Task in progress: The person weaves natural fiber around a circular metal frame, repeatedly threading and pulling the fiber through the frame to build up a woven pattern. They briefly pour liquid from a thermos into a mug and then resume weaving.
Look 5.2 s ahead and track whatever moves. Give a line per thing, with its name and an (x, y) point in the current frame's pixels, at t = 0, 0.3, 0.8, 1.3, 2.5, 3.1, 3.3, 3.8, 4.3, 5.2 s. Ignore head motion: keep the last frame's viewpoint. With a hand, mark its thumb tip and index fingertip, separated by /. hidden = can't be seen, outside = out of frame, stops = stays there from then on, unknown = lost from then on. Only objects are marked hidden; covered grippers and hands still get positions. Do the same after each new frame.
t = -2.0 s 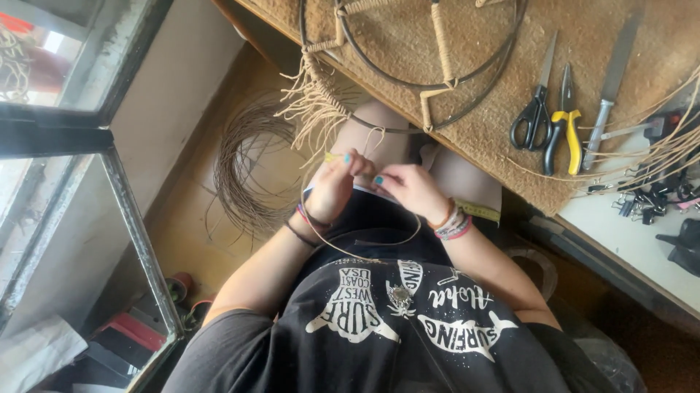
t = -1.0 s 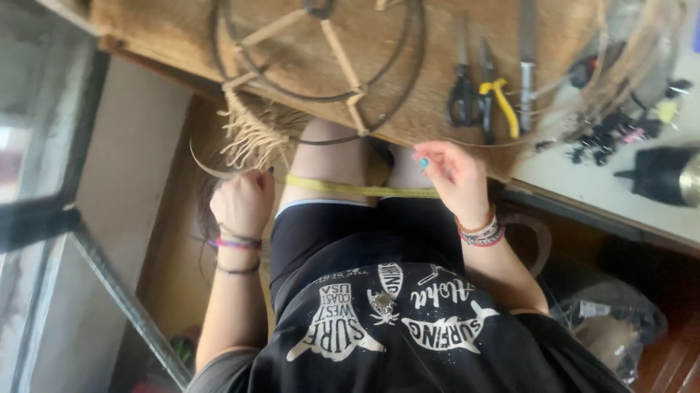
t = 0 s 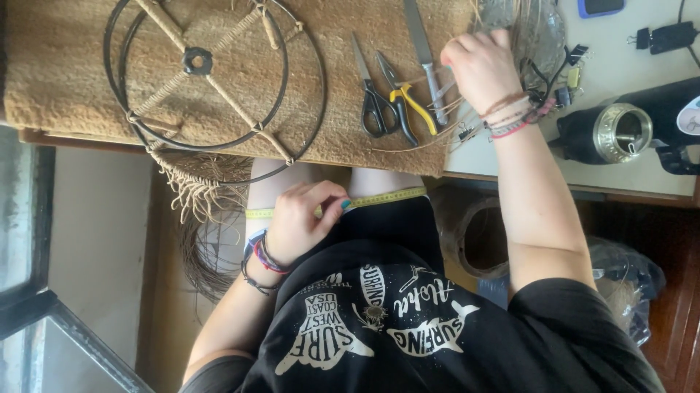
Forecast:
tan fiber strand: (470, 38) (384, 156) (346, 201) (363, 193) (309, 179) (315, 164) (320, 163) (283, 159) (274, 178) (281, 160)
left hand: (344, 199)/(343, 200) (344, 156)/(362, 139) (345, 193)/(353, 204) (339, 192)/(351, 176) (273, 160)/(285, 141) (307, 167)/(319, 155) (311, 167)/(326, 157) (166, 138)/(177, 135) (159, 136)/(165, 130) (275, 173)/(261, 151)
right hand: (439, 70)/(445, 63) (411, 161)/(399, 167) (396, 142)/(389, 144) (380, 117)/(374, 122) (319, 172)/(320, 161) (321, 167)/(350, 167) (329, 165)/(354, 163) (357, 168)/(347, 171) (344, 199)/(345, 209) (283, 152)/(277, 149)

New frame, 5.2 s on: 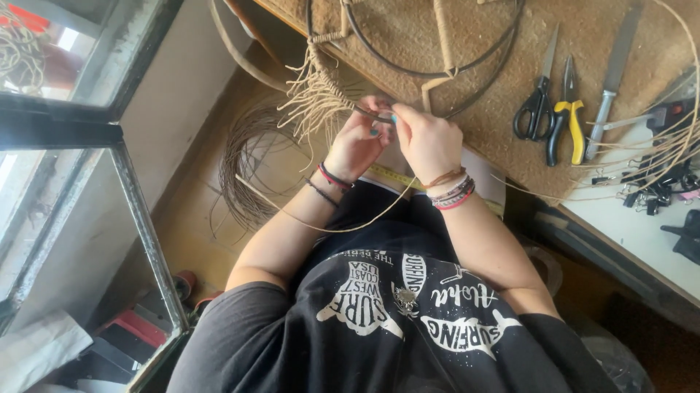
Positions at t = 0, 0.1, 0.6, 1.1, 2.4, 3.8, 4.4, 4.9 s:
tan fiber strand: (392, 122) (399, 129) (422, 158) (412, 152) (385, 139) (322, 118) (330, 142) hidden
left hand: (378, 132)/(378, 104) (377, 134)/(377, 118) (426, 191)/(437, 185) (408, 143)/(402, 135) (354, 58)/(362, 80) (316, 110)/(323, 120) (329, 151)/(324, 157) (454, 181)/(462, 175)
right hand: (400, 116)/(394, 110) (406, 128)/(416, 93) (434, 169)/(416, 156) (409, 156)/(406, 152) (395, 163)/(405, 172) (377, 127)/(371, 117) (399, 162)/(395, 142) (641, 171)/(657, 161)

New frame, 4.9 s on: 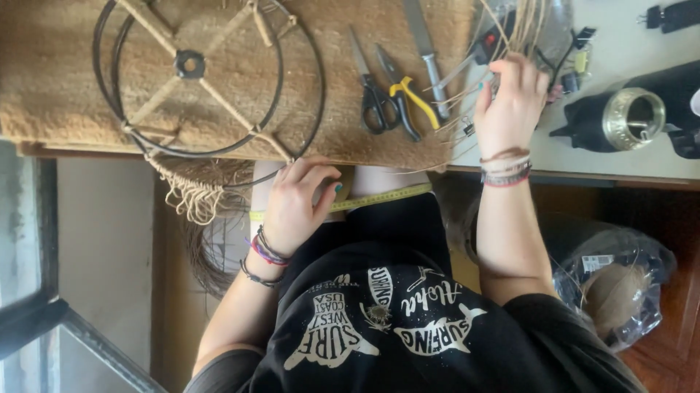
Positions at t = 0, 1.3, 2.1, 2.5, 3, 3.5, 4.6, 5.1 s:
tan fiber strand: (516, 49) (376, 212) (348, 224) (344, 192) (307, 154) (314, 177) (264, 160) (314, 184)
left hand: (333, 184)/(336, 175) (338, 141)/(345, 129) (320, 204)/(335, 166) (253, 144)/(272, 140) (298, 152)/(303, 139) (293, 145)/(304, 137) (105, 115)/(114, 113) (170, 179)/(190, 174)
right hand: (492, 85)/(494, 72) (416, 197)/(399, 221) (343, 178)/(347, 197) (350, 167)/(339, 175) (307, 165)/(304, 180) (312, 165)/(312, 192) (354, 179)/(363, 196) (356, 154)/(338, 162)

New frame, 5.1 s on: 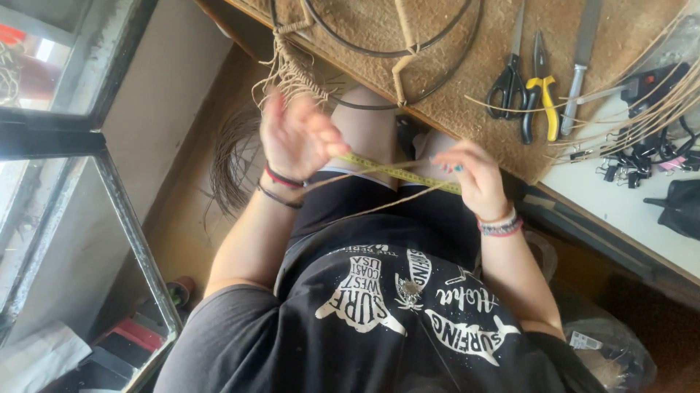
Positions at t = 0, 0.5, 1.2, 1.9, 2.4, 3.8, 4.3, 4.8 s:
tan fiber strand: (399, 166) (382, 119) (399, 144) (398, 146) (385, 153) (363, 161) (283, 138) (281, 139)
left hand: (273, 96)/(306, 102) (362, 131)/(360, 109) (429, 171)/(424, 168) (390, 154)/(396, 146) (345, 130)/(370, 153) (346, 156)/(364, 162) (277, 134)/(287, 163) (274, 127)/(277, 130)
right hand: (457, 157)/(434, 156) (391, 114)/(396, 95) (429, 151)/(407, 148) (401, 155)/(397, 155) (391, 153)/(393, 155) (368, 201)/(369, 198) (384, 121)/(391, 119) (388, 126)/(388, 115)

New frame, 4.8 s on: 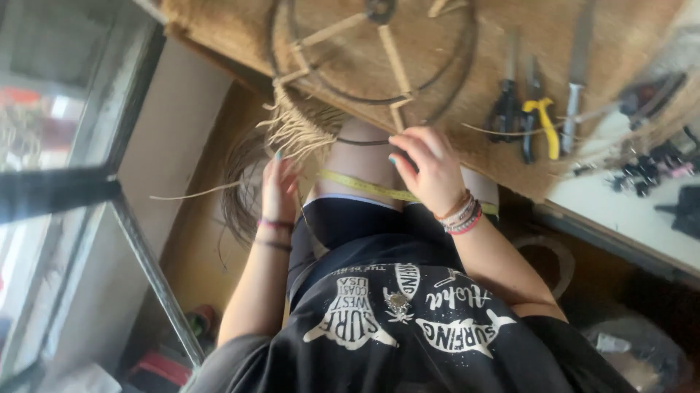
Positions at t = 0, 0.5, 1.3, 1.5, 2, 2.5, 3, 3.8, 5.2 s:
black thermos with handle: hidden outside outside outside (573, 186) (603, 179) (615, 184) (571, 159) outside
metal-rimmed mate cup with straw: (687, 212) (687, 212) (497, 67) (460, 121) (421, 171) (423, 166) (427, 163) (439, 154) (593, 209)
left hand: (279, 155)/(282, 157) (418, 183)/(425, 180) (515, 96)/(491, 19) (484, 151)/(445, 84) (437, 195)/(404, 140) (439, 184)/(406, 138) (444, 183)/(412, 136) (459, 183)/(417, 126) (615, 293)/(581, 146)
right hand: (392, 150)/(391, 140) (476, 160)/(464, 156) outside outside (625, 211)/(683, 204) (630, 214)/outside (658, 216)/outside (681, 177)/outside outside

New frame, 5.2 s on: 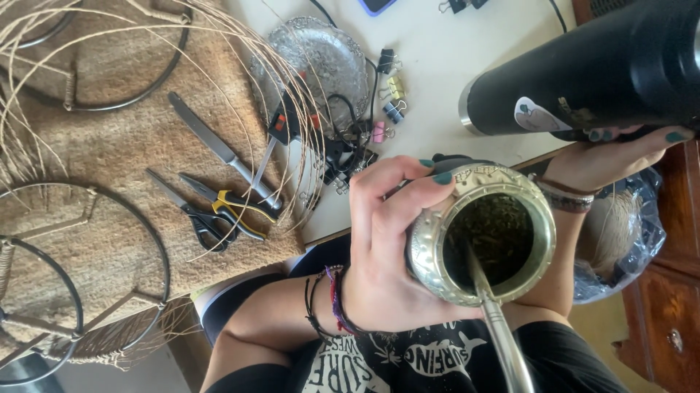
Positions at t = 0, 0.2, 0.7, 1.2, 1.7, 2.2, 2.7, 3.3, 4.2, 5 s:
tan fiber strand: hidden hidden hidden hidden (337, 145) (382, 77) (325, 192) (368, 217) (331, 237) (332, 234)
black thermos with handle: (591, 76) (591, 66) (560, 80) (560, 80) (560, 80) (560, 80) (560, 80) hidden hidden hidden
metal-rimmed mate cup with straw: (481, 234) (471, 240) (472, 198) (553, 252) stops
left hand: (506, 305)/(440, 183) (492, 313)/(417, 194) (489, 258)/(440, 157) (446, 185)/(401, 111) (328, 145)/(342, 132) (334, 272)/(359, 249) (327, 188)/(344, 206) (333, 244)/(333, 209) (325, 223)/(336, 217) (307, 202)/(322, 200)
right hand: (673, 136)/(621, 136) (677, 125)/(667, 105) (655, 141)/(665, 139) (455, 311)/(454, 292) (372, 199)/(367, 183) (402, 90)/(387, 85) (369, 238)/(369, 254) (362, 226)/(347, 232) (336, 253)/(337, 250) (343, 246)/(328, 257)

